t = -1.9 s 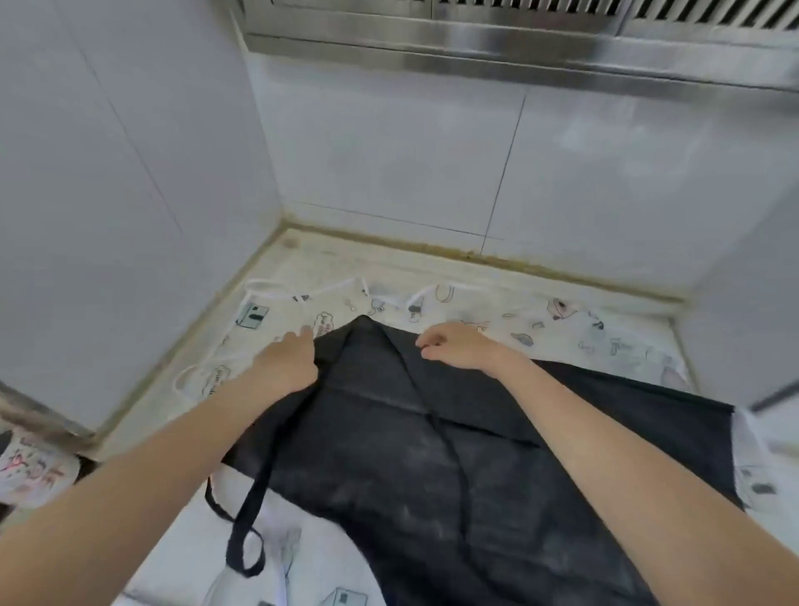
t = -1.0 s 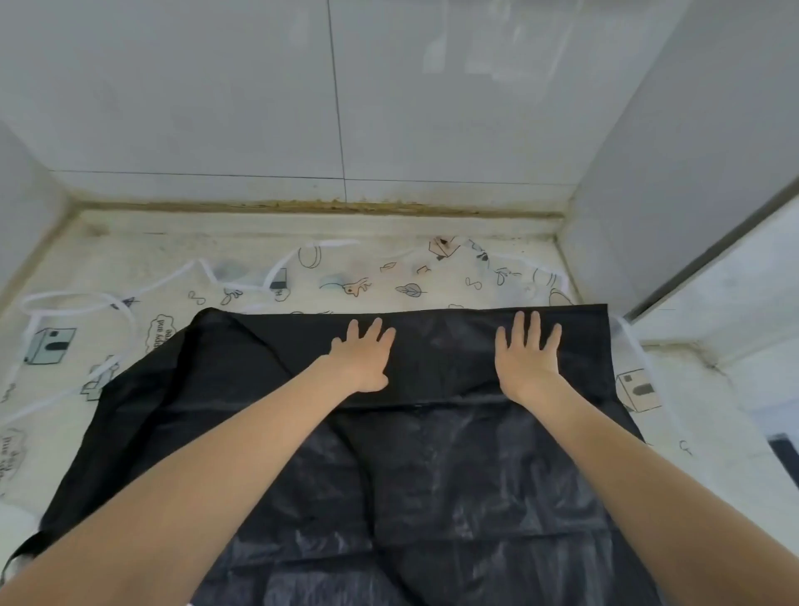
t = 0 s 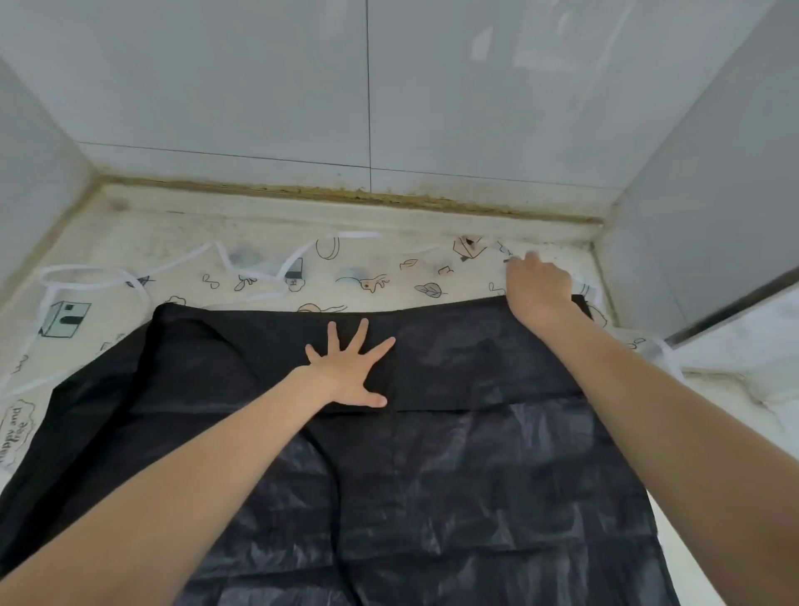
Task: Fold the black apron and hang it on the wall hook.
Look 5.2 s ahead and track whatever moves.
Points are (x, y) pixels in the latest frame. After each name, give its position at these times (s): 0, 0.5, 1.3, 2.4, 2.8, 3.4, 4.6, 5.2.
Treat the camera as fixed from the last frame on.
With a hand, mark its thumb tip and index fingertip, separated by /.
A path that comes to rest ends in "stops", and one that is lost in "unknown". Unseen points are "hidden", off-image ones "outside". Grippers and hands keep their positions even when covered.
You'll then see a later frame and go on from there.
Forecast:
black apron with gold print: (356, 456) (348, 458) (354, 508) (380, 497) (363, 523) (356, 528) (340, 432) (344, 430)
left hand: (386, 398)/(392, 336) (400, 399)/(397, 333) (271, 502)/(301, 453) (313, 412)/(325, 382) (219, 587)/(276, 509) outside (294, 432)/(298, 387) (311, 420)/(315, 406)
right hand: (525, 288)/(520, 269) (485, 334)/(495, 305) (399, 433)/(420, 411) (546, 392)/(534, 384) (400, 499)/(388, 492) outside/(331, 602) (503, 425)/(497, 393) (485, 402)/(478, 406)

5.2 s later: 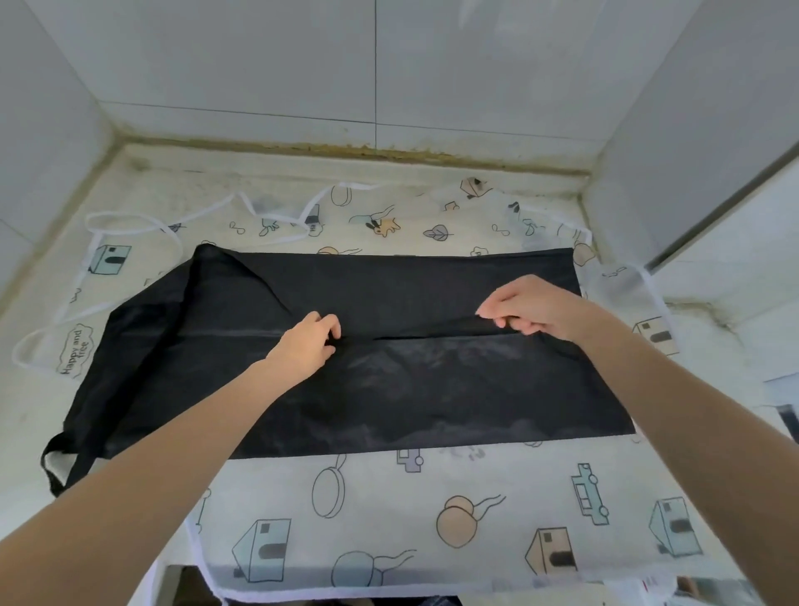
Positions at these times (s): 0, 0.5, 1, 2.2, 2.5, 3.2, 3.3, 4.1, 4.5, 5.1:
black apron with gold print: (362, 350) (365, 352) (376, 354) (370, 372) (376, 373) (371, 383) (371, 384) (366, 393) (372, 389) (378, 367)
left hand: (332, 345)/(335, 335) (326, 291)/(341, 262) (329, 263)/(330, 243) (353, 411)/(356, 381) (356, 406)/(358, 393) (354, 417)/(361, 413) (352, 423)/(362, 416) (402, 430)/(412, 356) (402, 434)/(408, 351) (409, 409)/(421, 326)
right hand: (485, 317)/(480, 321) (466, 276)/(459, 255) (473, 266)/(469, 260) (507, 414)/(492, 406) (510, 421)/(494, 413) (437, 423)/(425, 417) (439, 424)/(426, 425) (431, 448)/(444, 449) (413, 387)/(427, 355) (534, 370)/(570, 345)

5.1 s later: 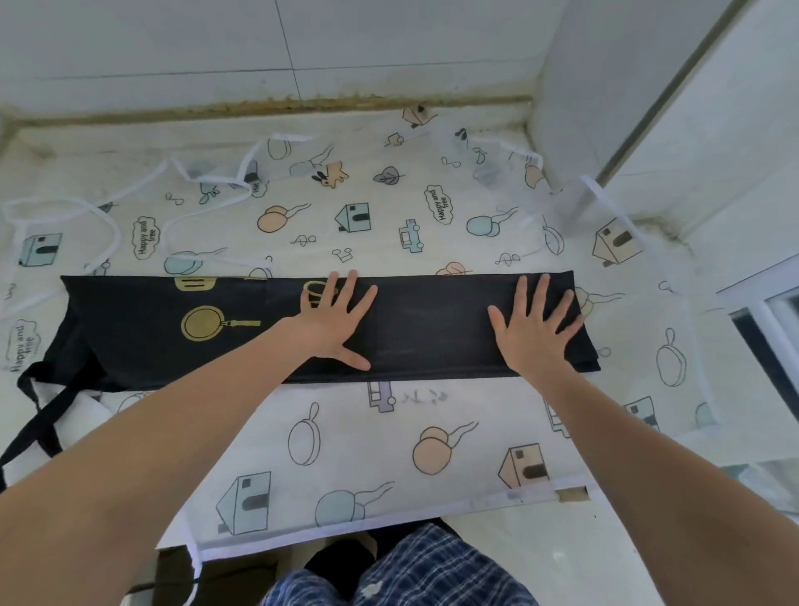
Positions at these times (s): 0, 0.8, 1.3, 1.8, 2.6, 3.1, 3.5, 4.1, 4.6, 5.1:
black apron with gold print: (335, 330) (334, 329) (337, 324) (336, 326) (339, 329) (345, 330) (351, 322) (324, 320) (291, 321) (308, 313)
left hand: (370, 366)/(372, 282) (478, 361)/(476, 327) (475, 361)/(464, 347) (461, 378)/(458, 365) (433, 367)/(442, 285) (430, 362)/(425, 308) (230, 381)/(195, 318) (79, 384)/(34, 356) outside (34, 321)/(22, 294)
right hand: (491, 309)/(525, 279) (546, 343)/(537, 324) (544, 360)/(539, 359) (551, 366)/(542, 354) (512, 352)/(488, 280) (418, 328)/(397, 276) (389, 349)/(393, 292) (200, 382)/(158, 311) (197, 382)/(161, 300) (184, 377)/(152, 306)

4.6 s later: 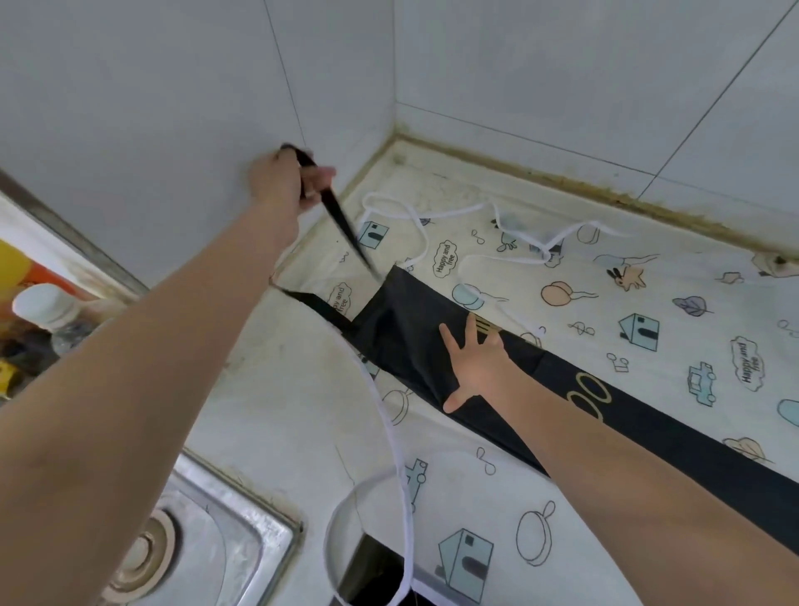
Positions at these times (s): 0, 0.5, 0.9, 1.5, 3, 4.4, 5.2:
black apron with gold print: (587, 419) (591, 414) (569, 420) (537, 339) (508, 425) (498, 385) (504, 380)
left hand: (292, 160)/(310, 156) (375, 297)/(373, 271) (372, 342)/(354, 335) (471, 289)/(470, 293) (452, 504)/(443, 499) (452, 534)/(432, 512) (514, 561)/(485, 467)
right hand: (441, 403)/(444, 318) (441, 397)/(437, 320) (501, 352)/(502, 338) (568, 287)/(580, 284) (560, 525)/(581, 538) (561, 481)/(577, 522) (559, 546)/(538, 467)

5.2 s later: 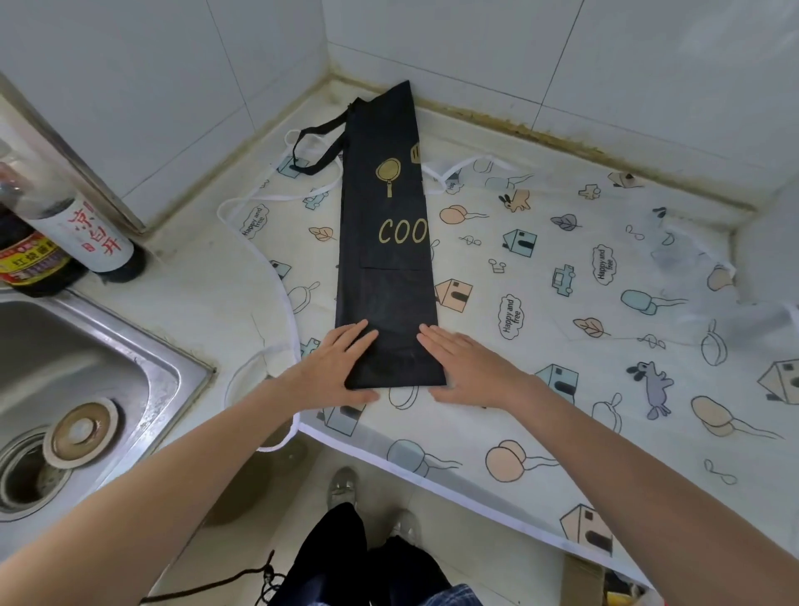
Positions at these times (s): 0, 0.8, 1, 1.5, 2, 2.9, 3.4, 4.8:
black apron with gold print: (387, 250) (383, 217) (383, 213) (381, 215) (375, 198) (383, 243) (385, 222) (376, 245)
left hand: (386, 387)/(375, 328) (340, 316)/(323, 308) (383, 318)/(380, 269) (384, 326)/(382, 284) (340, 260)/(326, 274) (337, 324)/(352, 286) (343, 277)/(340, 232) (356, 304)/(367, 252)
right hand: (429, 383)/(419, 328) (433, 298)/(438, 294) (432, 298)/(436, 294) (432, 331)/(409, 279) (429, 267)/(423, 277) (428, 337)/(407, 295) (415, 281)/(428, 283) (421, 293)/(404, 247)

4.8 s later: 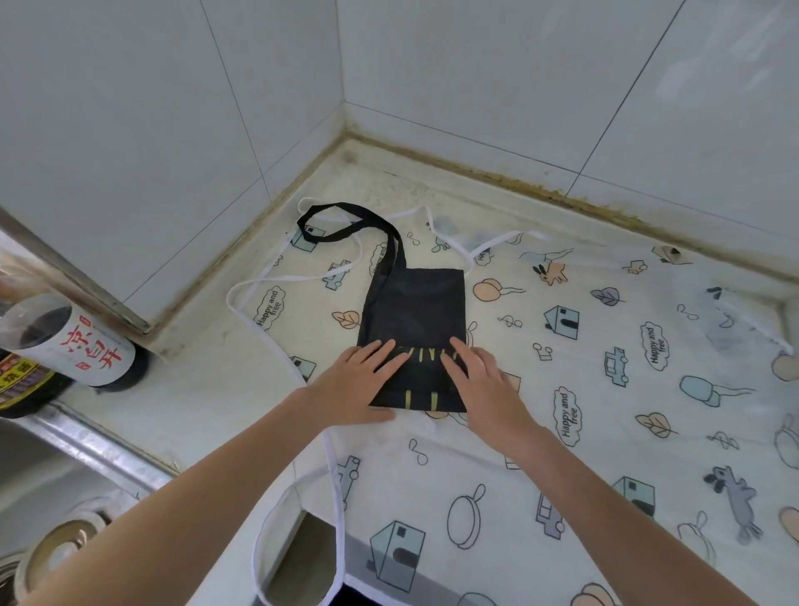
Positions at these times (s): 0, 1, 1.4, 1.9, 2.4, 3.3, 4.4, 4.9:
black apron with gold print: (416, 337) (426, 323) (427, 331) (432, 350) (604, 264) outside outside outside
left hand: (395, 408)/(405, 345) (398, 349)/(405, 313) (411, 320)/(404, 295) (424, 296)/(429, 293) (542, 239)/(510, 257) outside outside outside
right hand: (469, 392)/(447, 340) (450, 371)/(444, 318) (431, 331)/(449, 300) (427, 353)/(442, 337) (591, 257)/(588, 267) outside unknown

